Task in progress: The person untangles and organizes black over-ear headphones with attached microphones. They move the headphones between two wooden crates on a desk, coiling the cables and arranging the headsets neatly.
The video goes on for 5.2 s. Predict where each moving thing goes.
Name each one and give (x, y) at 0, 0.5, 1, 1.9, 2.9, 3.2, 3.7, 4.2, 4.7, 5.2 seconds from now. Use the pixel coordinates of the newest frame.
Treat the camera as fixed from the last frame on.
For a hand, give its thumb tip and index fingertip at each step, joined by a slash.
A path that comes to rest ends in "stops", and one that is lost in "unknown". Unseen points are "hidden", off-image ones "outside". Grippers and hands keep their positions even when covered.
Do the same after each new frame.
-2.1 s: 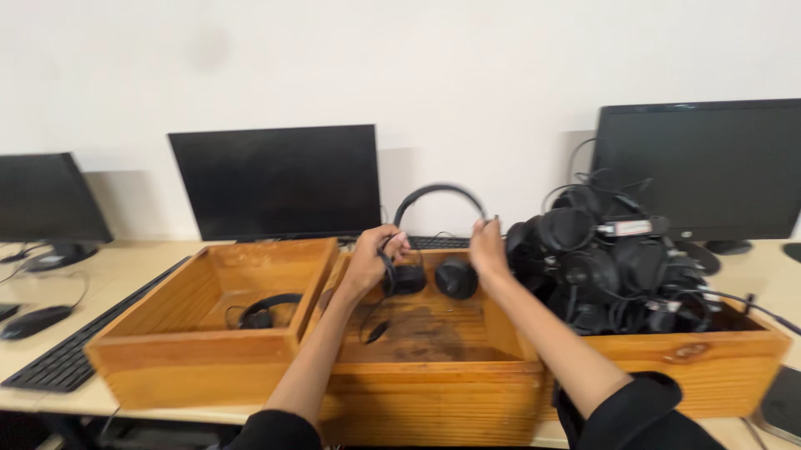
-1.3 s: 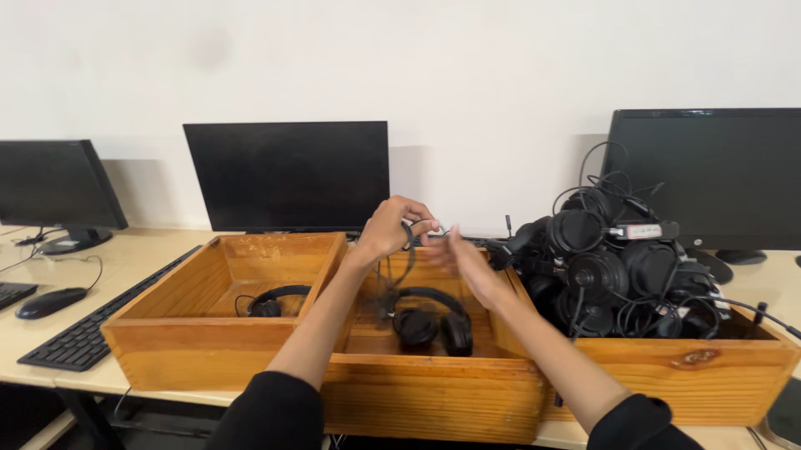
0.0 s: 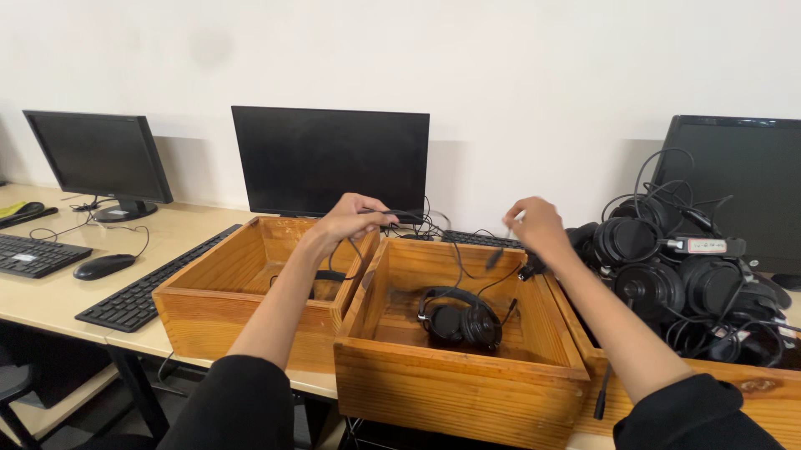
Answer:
black over-ear headset with microphone and cable: (461, 319) (461, 320) (459, 325) (438, 311) (433, 324) (435, 324) (432, 325) stops
left hand: (395, 219)/(392, 224) (412, 216)/(403, 230) (442, 275)/(439, 299) (437, 253)/(427, 272) (411, 205)/(432, 188) (408, 211)/(383, 187) (444, 253)/(448, 254) (427, 223)/(447, 210) (422, 221)/(407, 186) (449, 246)/(454, 272)
right hand: (503, 220)/(508, 224) (475, 205)/(464, 194) (498, 176)/(487, 186) (467, 159)/(457, 177) (452, 237)/(450, 240) (430, 264)/(426, 261) (426, 268)/(435, 270) (450, 236)/(438, 250) (424, 284)/(422, 289) (452, 235)/(452, 258)

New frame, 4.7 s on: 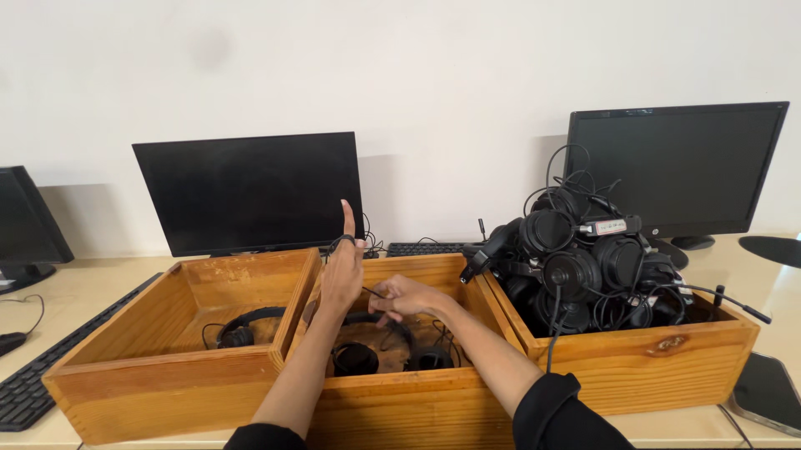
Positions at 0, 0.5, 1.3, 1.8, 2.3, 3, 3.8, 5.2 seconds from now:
left hand: (361, 237)/(340, 204) (392, 259)/(400, 284) (317, 221)/(319, 203) (315, 223)/(305, 208) (363, 254)/(358, 235) (389, 279)/(393, 287) (396, 293)/(385, 305) (339, 236)/(344, 234)
right hand: (373, 301)/(372, 306) (394, 247)/(398, 270) (408, 279)/(422, 284) (424, 276)/(411, 288) (436, 252)/(434, 249) (382, 260)/(393, 264) (402, 289)/(394, 279) (403, 256)/(405, 266)

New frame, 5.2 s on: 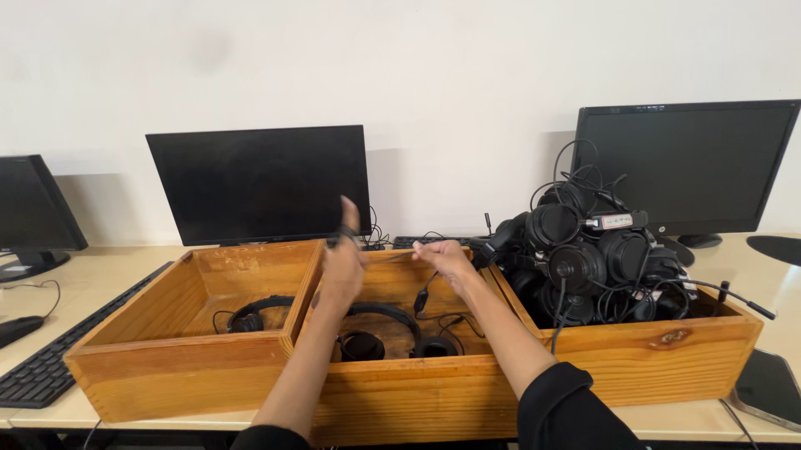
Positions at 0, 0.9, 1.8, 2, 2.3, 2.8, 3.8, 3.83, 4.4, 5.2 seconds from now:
left hand: (349, 228)/(354, 226) (384, 233)/(376, 212) (391, 255)/(390, 283) (392, 252)/(422, 280) (405, 259)/(422, 277) (403, 255)/(409, 268) (334, 243)/(316, 211) (342, 245)/(325, 213) (407, 265)/(420, 249) (360, 230)/(351, 216)
right hand: (411, 250)/(413, 260) (397, 269)/(391, 262) (392, 260)/(397, 248) (405, 242)/(409, 244) (398, 245)/(399, 250) (412, 236)/(410, 247) (397, 250)/(402, 275) (400, 246)/(404, 270) (418, 229)/(417, 248) (381, 279)/(377, 289)

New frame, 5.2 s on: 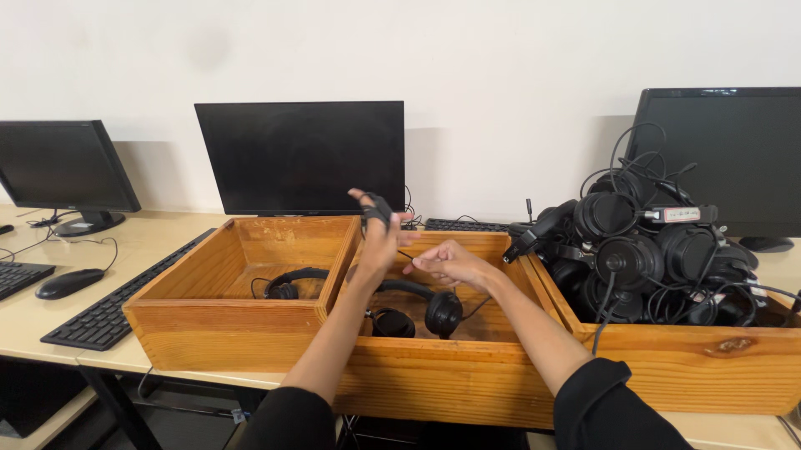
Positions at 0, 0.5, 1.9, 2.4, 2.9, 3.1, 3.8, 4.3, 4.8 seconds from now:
black over-ear headset with microphone and cable: (418, 309) (424, 297) (425, 308) (424, 321) (426, 318) (428, 318) (423, 310) (425, 290) (426, 270)
left hand: (395, 212)/(385, 198) (418, 234)/(417, 275) (419, 245)/(424, 273) (414, 322)/(415, 310) (410, 319)/(396, 276) (412, 321)/(385, 276) (409, 330)/(390, 311) (414, 289)/(388, 270) (425, 258)/(407, 242)
right hand: (412, 264)/(408, 274) (422, 265)/(429, 260) (424, 257)/(442, 286) (423, 304)/(449, 303) (423, 300)/(445, 312) (422, 299)/(439, 309) (422, 308)/(448, 314) (428, 272)/(436, 294) (435, 249)/(440, 267)

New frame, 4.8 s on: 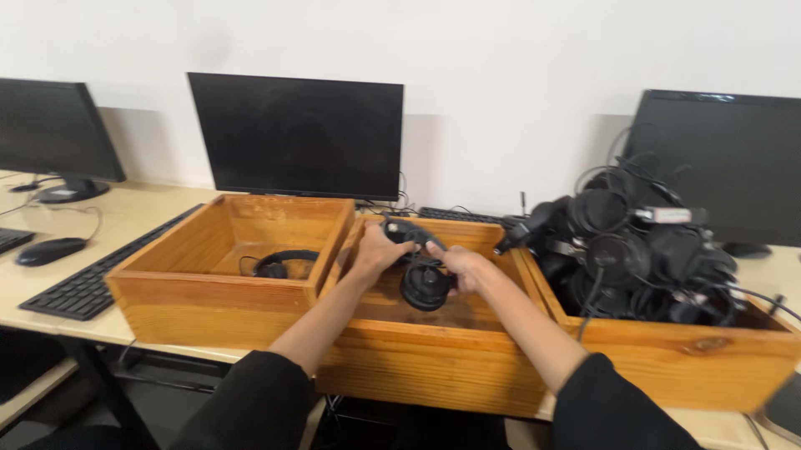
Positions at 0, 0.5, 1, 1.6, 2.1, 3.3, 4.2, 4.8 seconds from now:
black over-ear headset with microphone and cable: (418, 260) (320, 197) (289, 247) (290, 254) (294, 243) (259, 261) stops
black headset with slim headband and cable: (283, 264) (283, 264) (283, 264) (283, 264) (306, 248) (418, 191) (430, 192) (424, 246)
left hand: (417, 248)/(400, 232) (305, 172)/(268, 157) (276, 212)/(262, 208) (274, 204)/(261, 200) (295, 235)/(285, 214) (305, 289)/(315, 269) (416, 165)/(403, 148) (369, 150)/(357, 124)
right hand: (428, 240)/(432, 258) (320, 166)/(331, 186) (287, 214)/(295, 227) (284, 212)/(288, 229) (338, 257)/(332, 256) (439, 179)/(433, 187) (414, 154)/(415, 147) (604, 116)/(598, 111)

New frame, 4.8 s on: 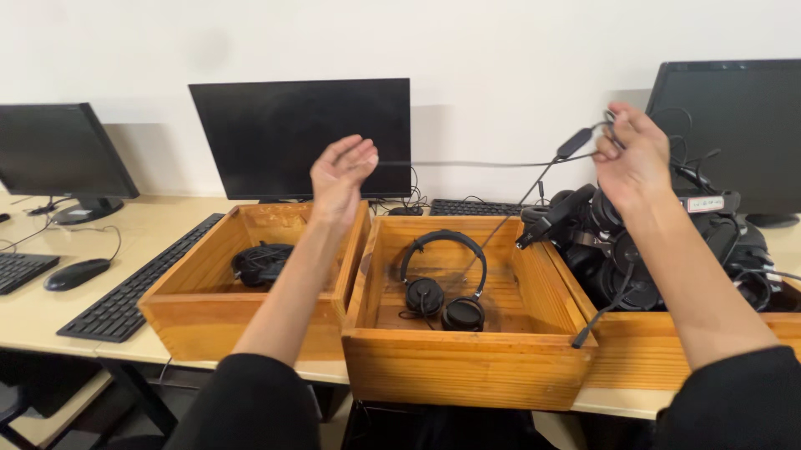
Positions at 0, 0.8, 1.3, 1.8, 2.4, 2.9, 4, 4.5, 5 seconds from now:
black headset with slim headband and cable: (443, 285) (448, 304) (446, 307) (445, 312) (441, 309) (444, 318) (442, 308) stops
left hand: (377, 165)/(364, 139) (432, 212)/(416, 229) (362, 200)/(355, 234) (418, 219)/(441, 244) (416, 216)/(406, 193) (452, 240)/(466, 282) (439, 241)/(437, 219) (460, 242)/(474, 278) (446, 231)/(469, 221)
right hand: (618, 114)/(612, 109) (469, 212)/(460, 203) (530, 187)/(561, 169) (440, 218)/(433, 222) (440, 274)/(441, 272) (459, 244)/(464, 244) (439, 271)/(441, 270) (462, 237)/(462, 248) (462, 248)/(452, 253)

